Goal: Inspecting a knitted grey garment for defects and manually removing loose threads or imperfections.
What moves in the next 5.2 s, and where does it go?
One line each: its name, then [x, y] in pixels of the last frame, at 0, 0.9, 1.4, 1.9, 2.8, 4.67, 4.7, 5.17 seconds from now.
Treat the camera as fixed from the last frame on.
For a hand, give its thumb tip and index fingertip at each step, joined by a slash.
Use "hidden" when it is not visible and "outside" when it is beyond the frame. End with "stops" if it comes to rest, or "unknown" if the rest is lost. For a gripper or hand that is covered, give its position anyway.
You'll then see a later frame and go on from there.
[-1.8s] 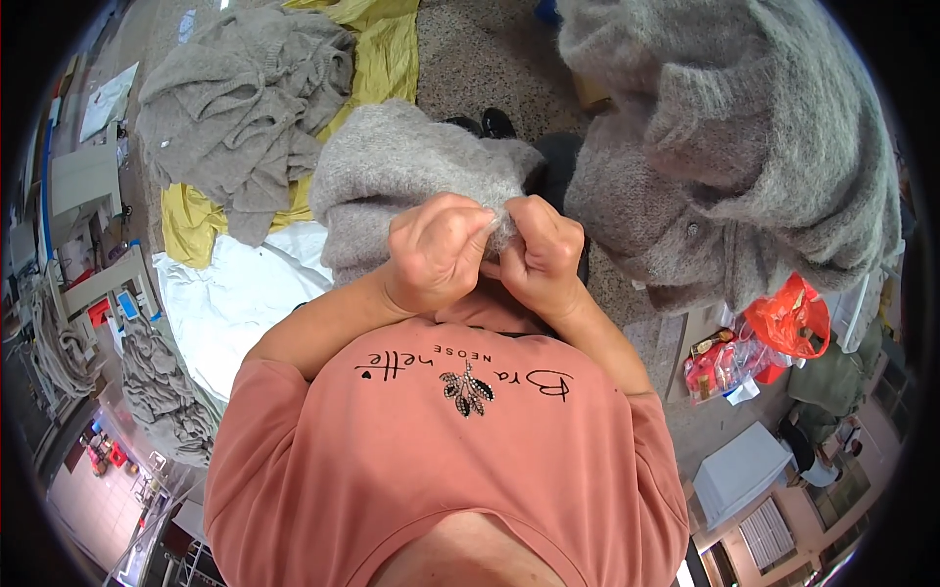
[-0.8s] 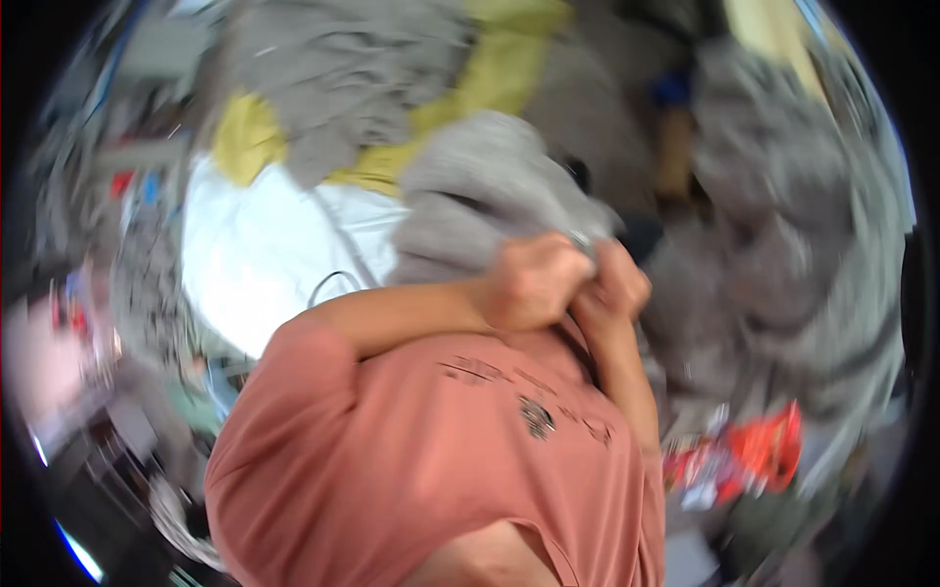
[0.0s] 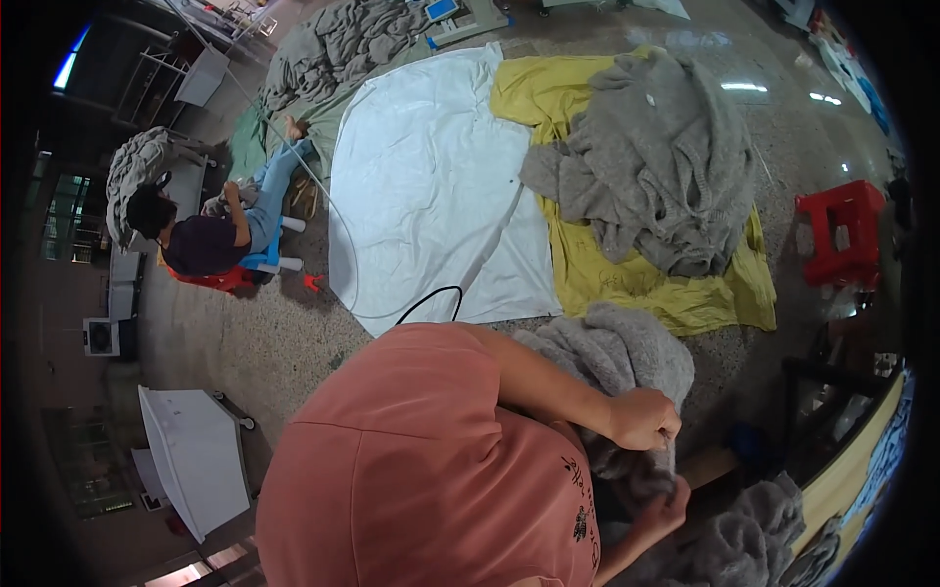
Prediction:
grey knitted cardigan: [624, 367] [602, 365] [619, 363] [644, 376] [666, 423] [647, 396] stops
left hand: [657, 445]/[658, 443] [646, 460]/[646, 456] [631, 468]/[638, 463] [681, 484]/[678, 484] [634, 497]/[624, 496] [624, 469]/[627, 470] [624, 469]/[628, 470] [631, 464]/[637, 468]
right hand: [663, 495]/[673, 475] [667, 466]/[665, 460] [649, 467]/[649, 464] [608, 480]/[611, 475] [622, 514]/[632, 513] [614, 482]/[622, 476] [613, 482]/[622, 477] [620, 477]/[623, 473]

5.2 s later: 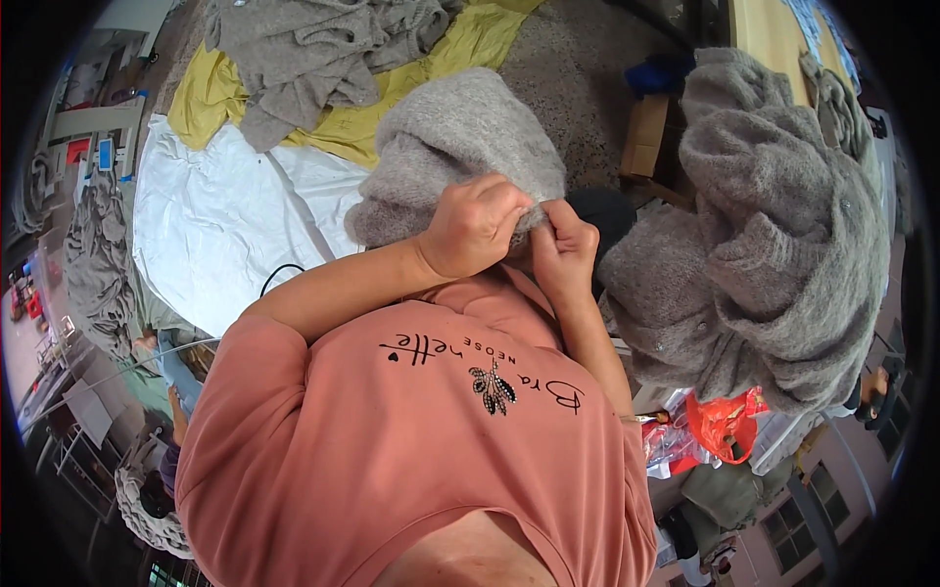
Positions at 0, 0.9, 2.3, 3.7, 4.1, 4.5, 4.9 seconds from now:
grey knitted cardigan: [458, 144] [464, 140] [476, 151] [495, 158] [468, 165] [454, 168] [450, 167]
left hand: [519, 206]/[527, 202] [528, 194]/[530, 193] [560, 224]/[556, 195] [456, 157]/[467, 138] [423, 240]/[453, 182] [403, 273]/[437, 207] [355, 223]/[386, 174]
right hand: [537, 225]/[534, 219] [578, 215]/[575, 201] [496, 341]/[504, 335] [476, 316]/[479, 284] [558, 195]/[539, 188] [494, 225]/[507, 174] [532, 201]/[523, 204]

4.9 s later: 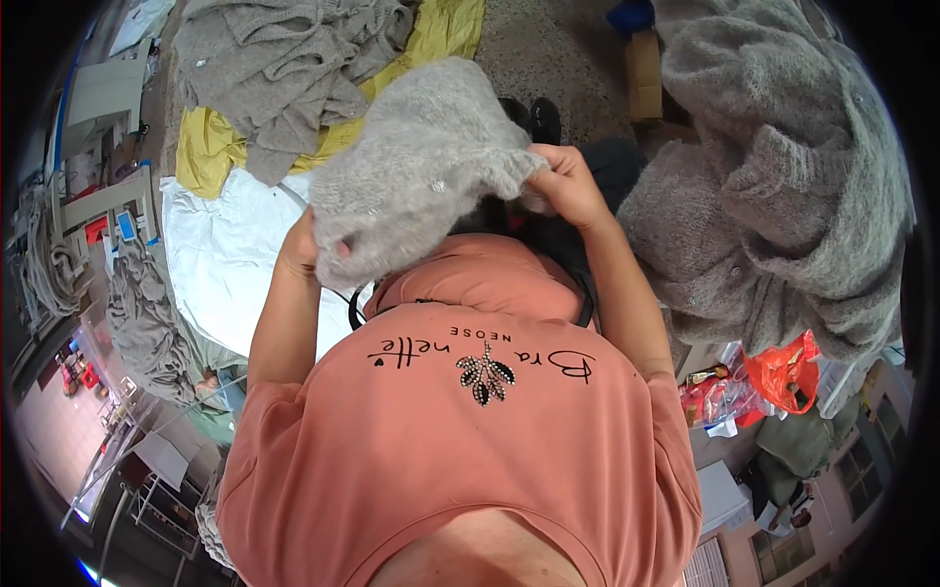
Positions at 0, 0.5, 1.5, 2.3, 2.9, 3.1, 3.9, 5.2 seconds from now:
grey knitted cardigan: [423, 161] [420, 156] [455, 149] [537, 168] [557, 190] [507, 173] [504, 167] hidden
left hand: [342, 241]/[367, 185] [357, 192]/[382, 177] [417, 194]/[405, 143] [436, 167]/[432, 131] [501, 120]/[517, 111] [357, 75]/[362, 57] [357, 219]/[373, 195] unknown
right hand: [520, 172]/[511, 177] [537, 142]/[550, 137] [651, 121]/[622, 101] [712, 226]/[690, 192] [718, 317]/[701, 296] [716, 301]/[702, 282] [688, 253]/[674, 228] [606, 259]/[603, 247]

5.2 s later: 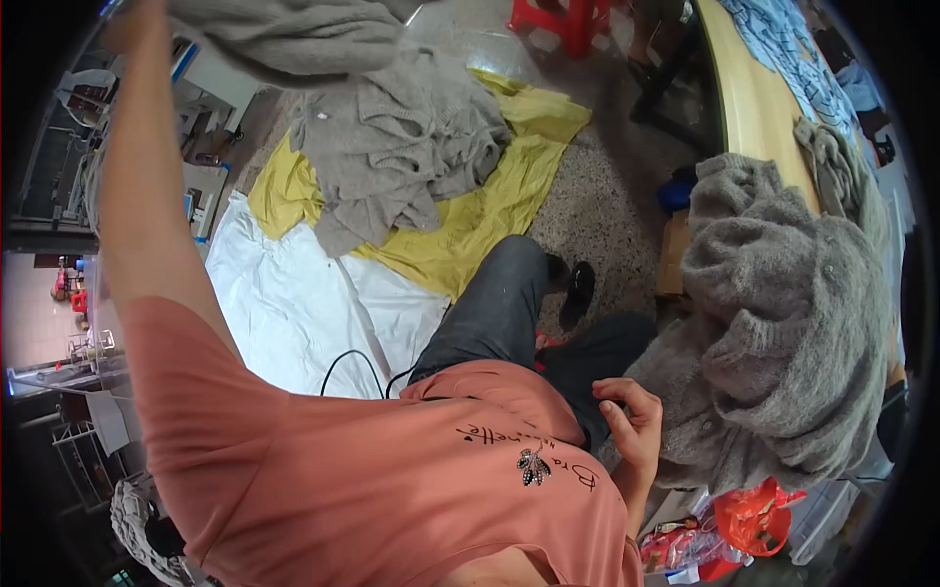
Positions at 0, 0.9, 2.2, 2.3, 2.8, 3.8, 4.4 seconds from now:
grey knitted cardigan: hidden [852, 367] [726, 416] [668, 417] [771, 306] [376, 220] [625, 355]
right hand: [607, 403]/[606, 394] [658, 446]/[660, 447] [634, 551]/[624, 537] [633, 556]/[605, 545] [715, 370]/[750, 359] [735, 401]/[770, 378] [645, 407]/[654, 397]

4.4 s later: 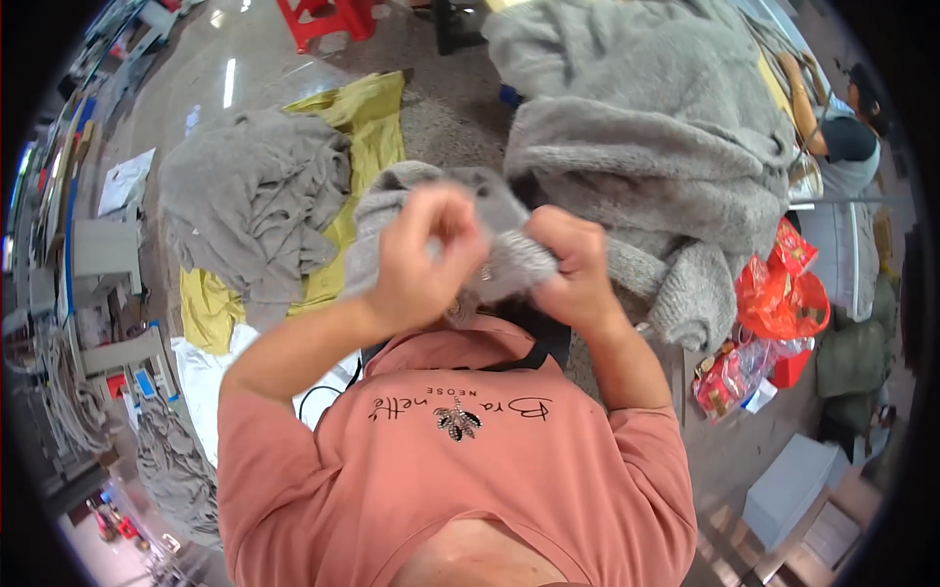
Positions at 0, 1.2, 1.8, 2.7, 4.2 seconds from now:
grey knitted cardigan: [455, 227] [437, 248] [315, 358] [446, 246] [397, 259]
left hand: [484, 244]/[465, 216] [367, 309]/[367, 300] [104, 497]/[97, 489] [370, 262]/[378, 251] [184, 223]/[181, 209]
right hand: [524, 260]/[527, 245] [570, 219]/[563, 214] [634, 386]/[621, 398] [594, 218]/[575, 226] [310, 518]/[281, 508]

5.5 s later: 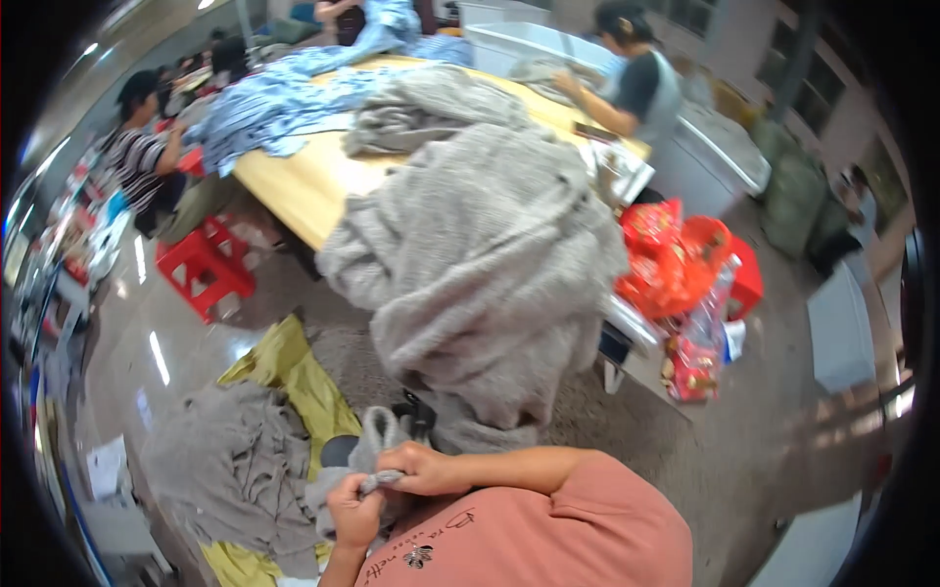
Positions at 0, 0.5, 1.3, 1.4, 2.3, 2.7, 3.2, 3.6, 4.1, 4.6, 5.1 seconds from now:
grey knitted cardigan: [370, 462] [347, 470] [332, 468] [330, 464] [330, 468] [331, 474] [326, 465] [350, 463] [322, 473] [326, 475] [335, 468]
left hand: [376, 487]/[377, 485] [391, 472]/[394, 468] [388, 455]/[393, 452] [388, 455]/[393, 453] [369, 466]/[371, 459] [370, 471]/[369, 465] [348, 460]/[352, 462] [350, 481]/[349, 479] [369, 476]/[366, 470] [381, 482]/[381, 479] [300, 477]/[300, 468]
right hand: [386, 487]/[389, 479] [395, 466]/[399, 465] [402, 477]/[384, 473] [398, 472]/[384, 469] [387, 459]/[383, 455] [385, 456]/[380, 454] [397, 450]/[389, 451] [422, 406]/[415, 403] [381, 474]/[368, 462] [380, 475]/[374, 472] [411, 450]/[399, 435]

